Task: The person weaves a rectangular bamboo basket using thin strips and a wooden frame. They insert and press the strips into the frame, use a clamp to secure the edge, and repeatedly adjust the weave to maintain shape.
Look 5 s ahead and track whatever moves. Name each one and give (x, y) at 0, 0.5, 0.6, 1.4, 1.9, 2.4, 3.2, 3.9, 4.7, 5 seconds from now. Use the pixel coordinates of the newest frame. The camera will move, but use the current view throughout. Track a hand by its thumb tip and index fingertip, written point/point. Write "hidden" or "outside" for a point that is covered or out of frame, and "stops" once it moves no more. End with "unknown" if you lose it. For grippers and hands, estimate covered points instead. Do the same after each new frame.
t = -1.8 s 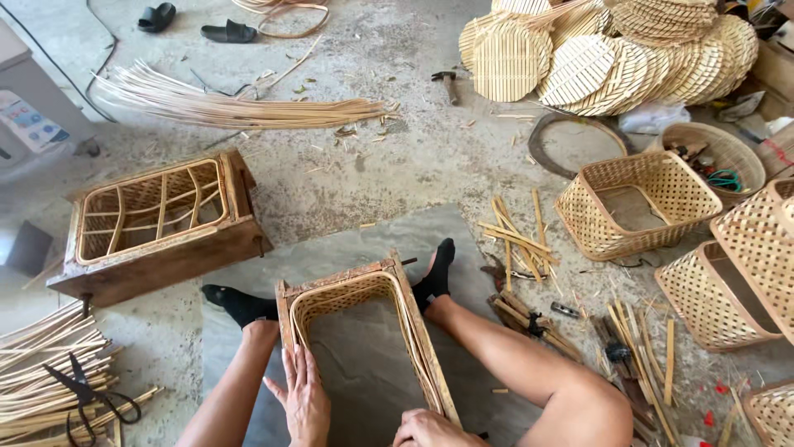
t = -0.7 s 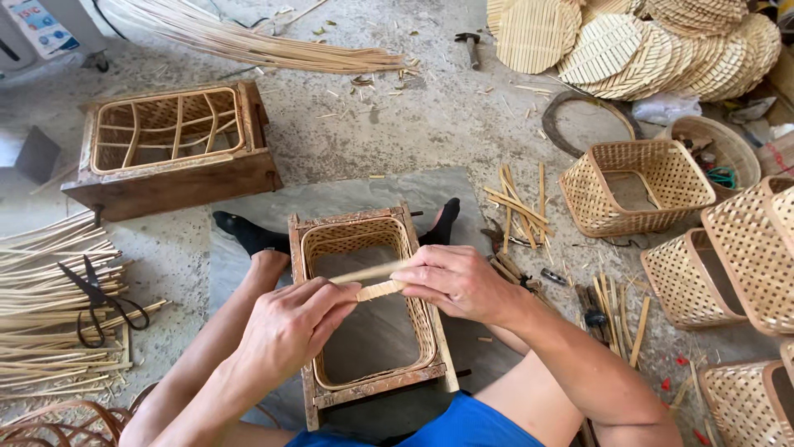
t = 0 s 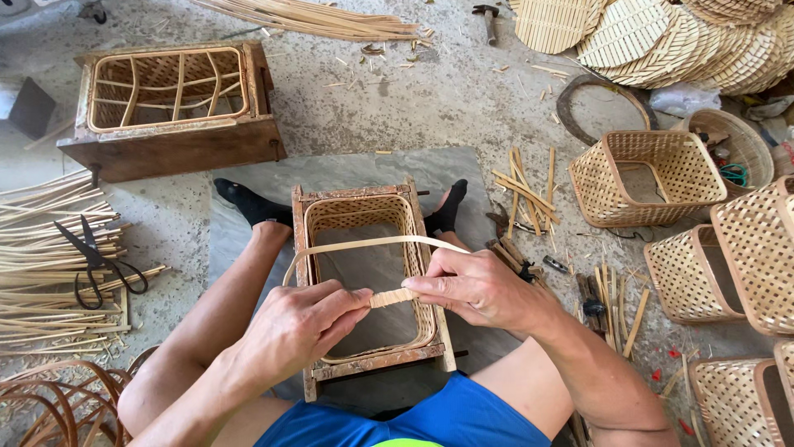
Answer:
thin bamboo rim hoop: (370, 243) (369, 251) (372, 254) (427, 213) (410, 166) (390, 258) (387, 267) (392, 149) (424, 303) (443, 303)
wooden clamp with black rubber binding: (522, 267) (522, 267) (522, 267) (522, 267) (522, 267) (522, 267) (522, 267) (517, 282) (514, 248) (486, 304)
left hand: (363, 315)/(364, 299) (362, 321)/(361, 306) (364, 323)/(363, 308) (363, 324)/(369, 312) (373, 307)/(377, 294) (369, 301)/(367, 287) (373, 322)/(374, 303) (370, 351)/(372, 339) (355, 382)/(365, 373) (361, 379)/(368, 373)
right hand: (422, 302)/(401, 283) (428, 306)/(407, 289) (427, 307)/(407, 291) (495, 246)/(505, 238) (419, 302)/(404, 273) (427, 290)/(419, 270) (435, 311)/(417, 288) (496, 251)/(504, 235) (493, 259)/(516, 226) (466, 323)/(487, 270)

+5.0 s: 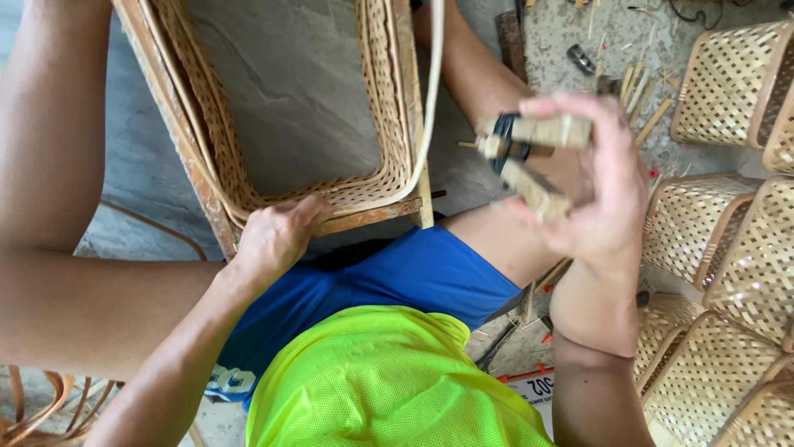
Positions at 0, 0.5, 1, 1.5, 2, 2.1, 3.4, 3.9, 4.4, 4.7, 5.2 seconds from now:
thin bamboo rim hoop: (429, 112) (421, 124) (417, 129) (431, 108) (426, 88) (422, 113) outside outside outside outside outside
wooden clamp with black rubber binding: (521, 149) (462, 237) (405, 261) (370, 253) (351, 249) stops
wooden frame holding a woven basket: (292, 99) (292, 99) (292, 99) (292, 99) (292, 99) (292, 99) (280, 55) (283, 69) (275, 63) (280, 79) (276, 66)
left hand: (311, 218)/(320, 209) (319, 219)/(324, 207) (326, 228)/(316, 209) (316, 229)/(321, 212) (360, 189)/(366, 171) (395, 218)/(399, 203) outside outside/(164, 1) outside (129, 98)/(103, 109) (214, 84)/(204, 109)
right hand: (491, 195)/(560, 98) (448, 318)/(500, 224) (417, 345)/(436, 270) (375, 323)/(390, 267) (444, 52)/outside (395, 6)/outside (380, 20)/outside (380, 42)/outside outside (251, 12)/outside outside

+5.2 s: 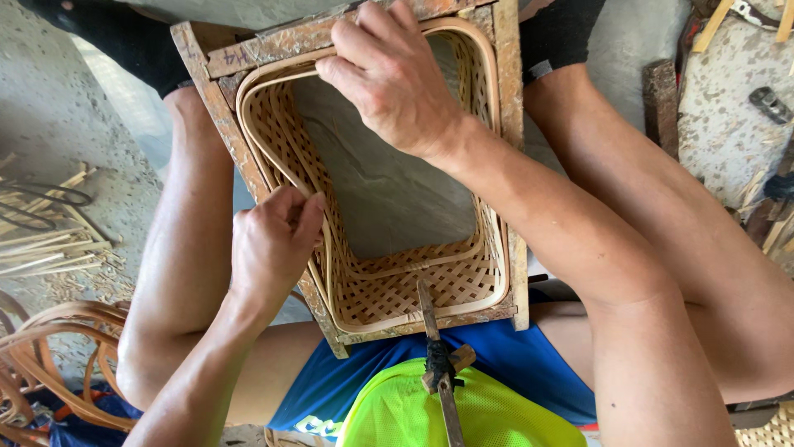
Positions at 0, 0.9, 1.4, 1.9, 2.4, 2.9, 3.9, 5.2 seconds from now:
thin bamboo rim hoop: (279, 78) (300, 135) (302, 132) (327, 125) (305, 135) (293, 135) (284, 156) (495, 117)
wooden frame holding a woven basket: (378, 174) (398, 174) (393, 172) (402, 181) (397, 172) (386, 157) (381, 191) (379, 186)
left hand: (322, 196)/(313, 215) (345, 172)/(321, 177) (348, 177)/(320, 186) (375, 163)/(355, 170) (345, 187)/(325, 194) (333, 204)/(306, 177) (333, 190)/(271, 164) (509, 159)/(500, 159)
right hand: (336, 77)/(336, 69) (371, 323)/(378, 303) (374, 308)/(377, 292) (404, 317)/(401, 296) (356, 316)/(370, 288) (349, 296)/(356, 274) (299, 77)/(304, 37) outside

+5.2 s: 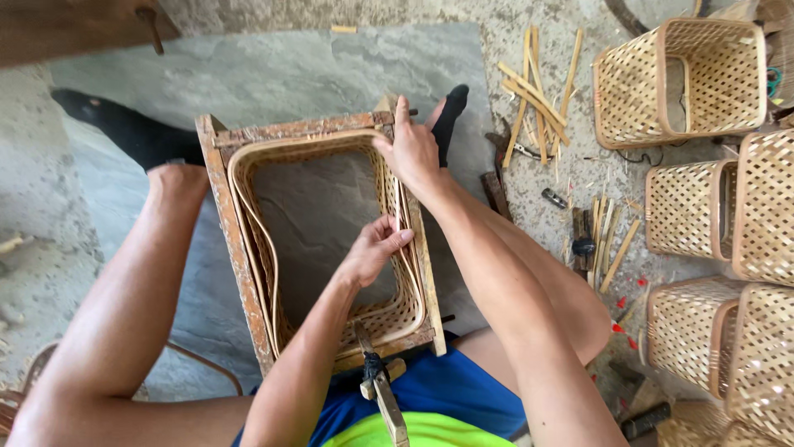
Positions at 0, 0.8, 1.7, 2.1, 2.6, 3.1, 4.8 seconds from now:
thin bamboo rim hoop: (398, 205) (391, 202) (310, 142) (306, 184) (299, 162) (300, 163) (419, 298)
wooden frame holding a woven basket: (325, 242) (320, 240) (322, 239) (320, 263) (313, 256) (310, 251) (325, 256)
left hand: (410, 231)/(404, 234) (339, 237)/(323, 217) (261, 245)/(226, 223) (264, 273)/(206, 243) (252, 264)/(209, 238) (252, 252)/(210, 234) (327, 346)/(333, 328)
right hand: (368, 136)/(402, 82) (376, 180)/(414, 136) (394, 237)/(420, 188) (381, 268)/(413, 221) (375, 251)/(403, 206) (379, 252)/(409, 207) (442, 242)/(460, 207)

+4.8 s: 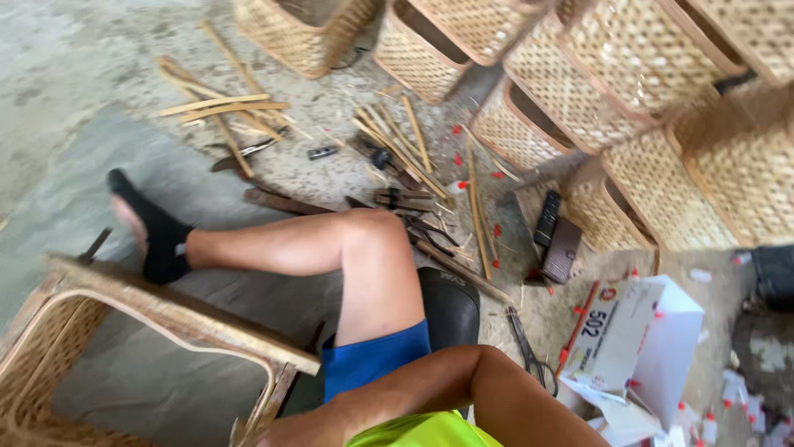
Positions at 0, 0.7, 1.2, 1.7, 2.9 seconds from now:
wooden frame holding a woven basket: (143, 372) (136, 395) (131, 410) (147, 373) (187, 354)
short flat bamboo strip: (476, 211) (476, 196) (502, 202) (391, 225) (209, 347)
right hand: (114, 290)/(94, 251) (474, 239)/(477, 240) (520, 235)/(527, 231) (359, 150)/(357, 153) (100, 341)/(79, 325)

